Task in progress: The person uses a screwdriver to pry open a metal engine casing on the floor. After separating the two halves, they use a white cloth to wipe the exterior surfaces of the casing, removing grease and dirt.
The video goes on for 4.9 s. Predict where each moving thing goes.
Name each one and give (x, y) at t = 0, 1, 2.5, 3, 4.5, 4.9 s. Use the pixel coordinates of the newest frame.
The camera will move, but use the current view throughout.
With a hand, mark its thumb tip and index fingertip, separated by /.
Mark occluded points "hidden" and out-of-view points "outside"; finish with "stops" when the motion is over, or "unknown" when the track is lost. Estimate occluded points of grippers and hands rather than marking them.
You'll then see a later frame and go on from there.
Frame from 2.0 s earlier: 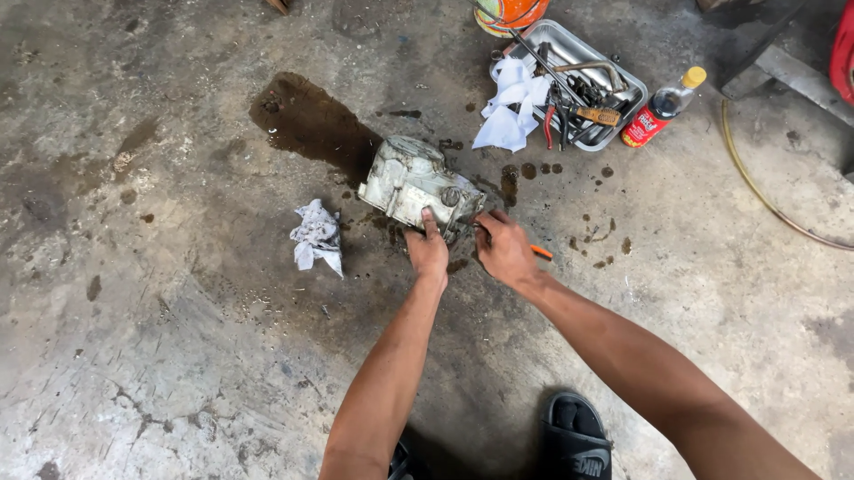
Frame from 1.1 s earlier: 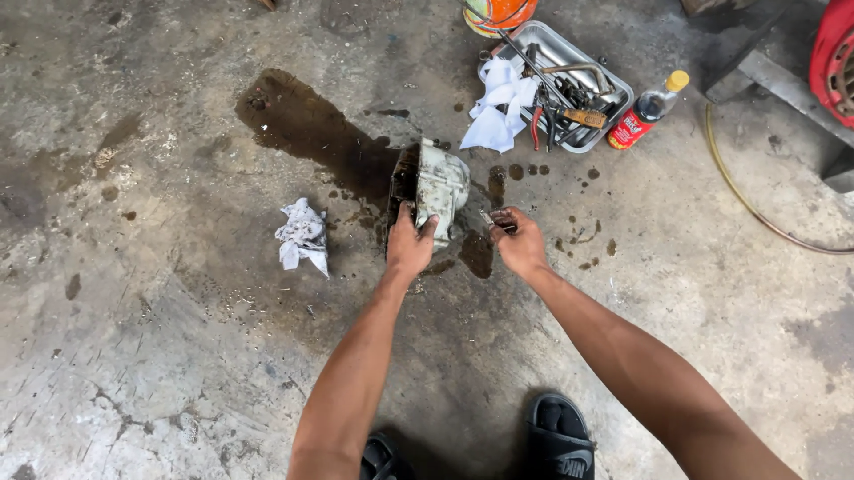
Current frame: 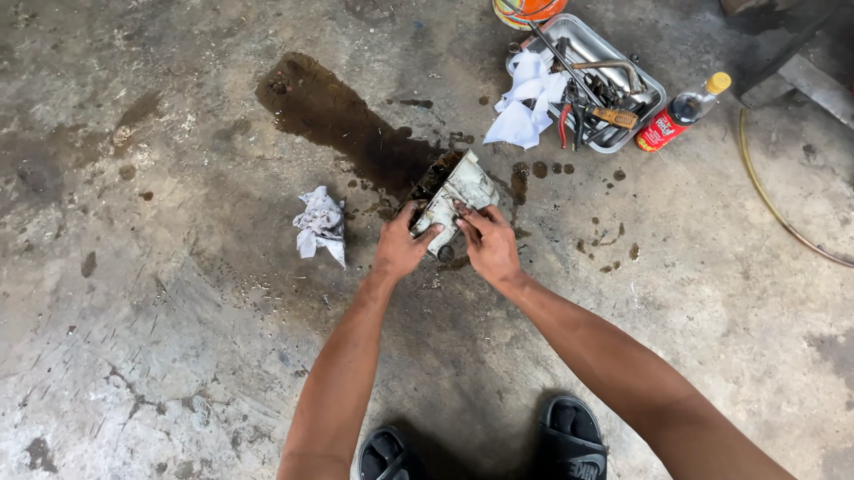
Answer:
orange-handled hand tool: (471, 221) (452, 228) (458, 217) (457, 219) (442, 224) (442, 222)
right hand: (464, 221)/(459, 214) (449, 236)/(448, 235) (454, 227)/(450, 221) (447, 227)/(447, 220) (440, 231)/(437, 224) (446, 225)/(435, 220)

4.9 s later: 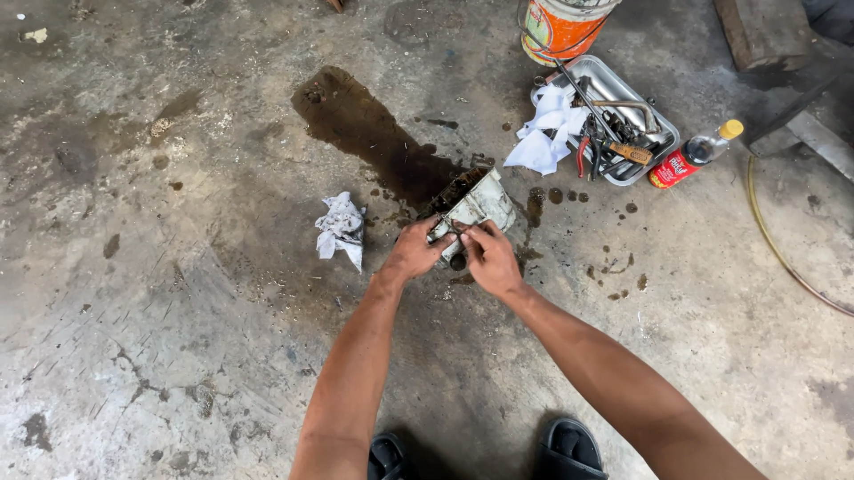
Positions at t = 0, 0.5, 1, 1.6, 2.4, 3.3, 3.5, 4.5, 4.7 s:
orange-handled hand tool: (462, 235) (461, 234) (477, 219) (480, 227) (475, 233) (478, 233) (480, 228) (470, 240) (465, 241)
right hand: (465, 238)/(455, 232) (464, 235)/(459, 232) (475, 226)/(473, 217) (473, 238)/(473, 225) (477, 237)/(469, 229) (472, 241)/(467, 230) (476, 239)/(472, 228) (467, 244)/(459, 232) (464, 246)/(455, 233)

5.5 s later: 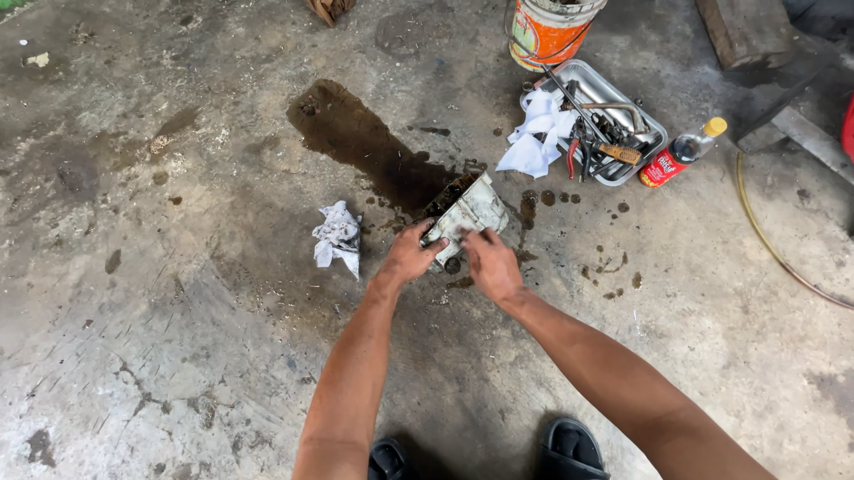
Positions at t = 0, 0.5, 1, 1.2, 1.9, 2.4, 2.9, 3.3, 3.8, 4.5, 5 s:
metal engine casing: (467, 215) (466, 216) (465, 216) (466, 217) (467, 216) (457, 223) (448, 228) (441, 228) (440, 231) (469, 261) (472, 193)
orange-handled hand tool: (471, 240) (472, 232) (469, 231) (471, 232) (469, 239) (490, 239) (530, 234) (527, 237) (530, 237) (535, 234) (543, 232)
left hand: (443, 240)/(429, 223) (442, 241)/(430, 223) (443, 239)/(429, 222) (444, 241)/(430, 224) (444, 241)/(431, 224) (431, 241)/(423, 225) (416, 225)/(397, 205) (409, 216)/(386, 194) (406, 229)/(390, 207) (433, 260)/(424, 243) (443, 206)/(423, 200)
right hand: (464, 249)/(456, 236) (469, 241)/(462, 229) (463, 240)/(458, 225) (466, 240)/(459, 229) (459, 247)/(452, 235) (476, 235)/(472, 226) (529, 219)/(525, 218) (520, 223)/(517, 224) (523, 226)/(520, 227) (530, 223)/(528, 220) (542, 225)/(541, 221)

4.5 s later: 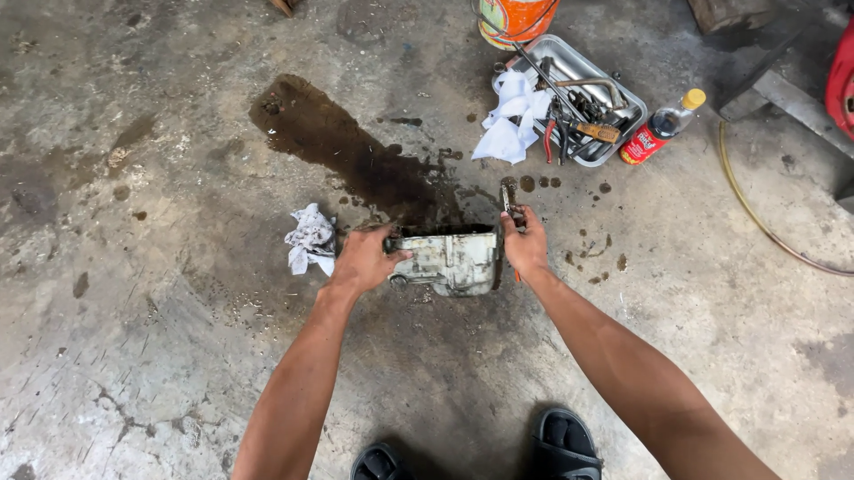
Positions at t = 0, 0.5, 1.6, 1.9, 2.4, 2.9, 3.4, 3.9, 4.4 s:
metal engine casing: (446, 261) (445, 189) (417, 207) stops
orange-handled hand tool: (511, 229) (519, 226) (509, 243) (504, 247) (485, 263) (464, 278) stops
crumpled grease-stained white cloth: (311, 239) (311, 239) (311, 239) (311, 239) (311, 239) (313, 236) (362, 225) (367, 224) (321, 233)
left hand: (409, 262)/(399, 245) (416, 204)/(396, 198) (411, 253)/(417, 263) (422, 259)/(414, 268) (383, 247)/(376, 248) (327, 266)/(315, 244) (350, 222)/(348, 226) (363, 222)/(355, 218) (305, 243)/(323, 233)
right hand: (509, 213)/(508, 210) (523, 214)/(522, 210) (509, 227)/(508, 222) (503, 231)/(504, 225) (490, 249)/(496, 244) (467, 255)/(482, 249) (462, 230)/(463, 221) (394, 224)/(384, 203) (300, 237)/(326, 242)

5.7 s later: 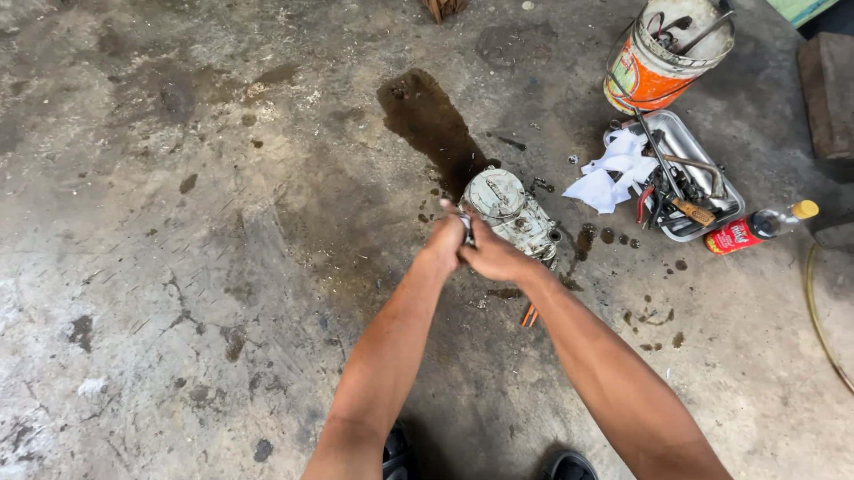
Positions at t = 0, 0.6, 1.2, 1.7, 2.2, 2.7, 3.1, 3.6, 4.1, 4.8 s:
crumpled grease-stained white cloth: (464, 227) (465, 222) (466, 221) (449, 258) (472, 246) (440, 235) (432, 206) (495, 232) (468, 209) (463, 217)
left hand: (457, 198)/(479, 222) (451, 197)/(462, 223) (443, 195)/(483, 200) (443, 226)/(458, 245) (462, 262)/(457, 235) (451, 224)/(423, 238) (404, 193)/(436, 201) (490, 203)/(508, 226) (449, 180)/(486, 197) (460, 230)/(440, 218)
right hand: (459, 256)/(459, 219) (466, 272)/(456, 260) (490, 209)/(493, 183) (459, 237)/(450, 223) (445, 223)/(464, 200) (463, 213)/(462, 199) (472, 215)/(460, 207) (524, 202)/(516, 182) (495, 216)/(490, 201) (450, 228)/(450, 235)

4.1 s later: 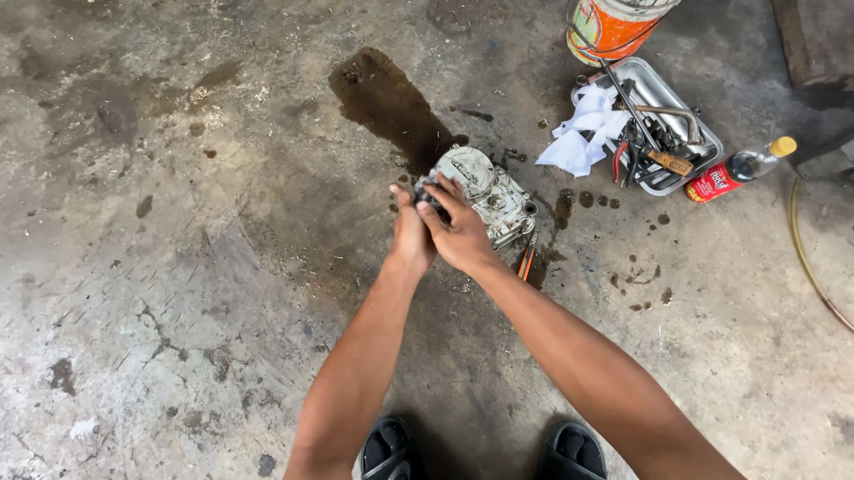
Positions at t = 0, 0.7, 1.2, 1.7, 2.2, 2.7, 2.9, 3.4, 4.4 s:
crumpled grease-stained white cloth: (430, 196) (429, 204) (468, 213) (471, 211) (442, 259) (475, 233) (494, 186) (457, 192) (510, 184)
left hand: (400, 171)/(446, 181) (429, 216)/(406, 207) (449, 265)/(444, 202) (476, 258)/(483, 229) (496, 290)/(498, 281) (483, 223)/(487, 239) (458, 211)/(459, 203) (439, 216)/(447, 195) (439, 215)/(448, 192)
right hand: (461, 198)/(454, 182) (415, 218)/(419, 224) (472, 172)/(465, 200) (475, 211)/(469, 216) (446, 242)/(436, 251) (476, 238)/(470, 236) (502, 199)/(495, 199) (468, 210)/(455, 205) (489, 207)/(494, 203)

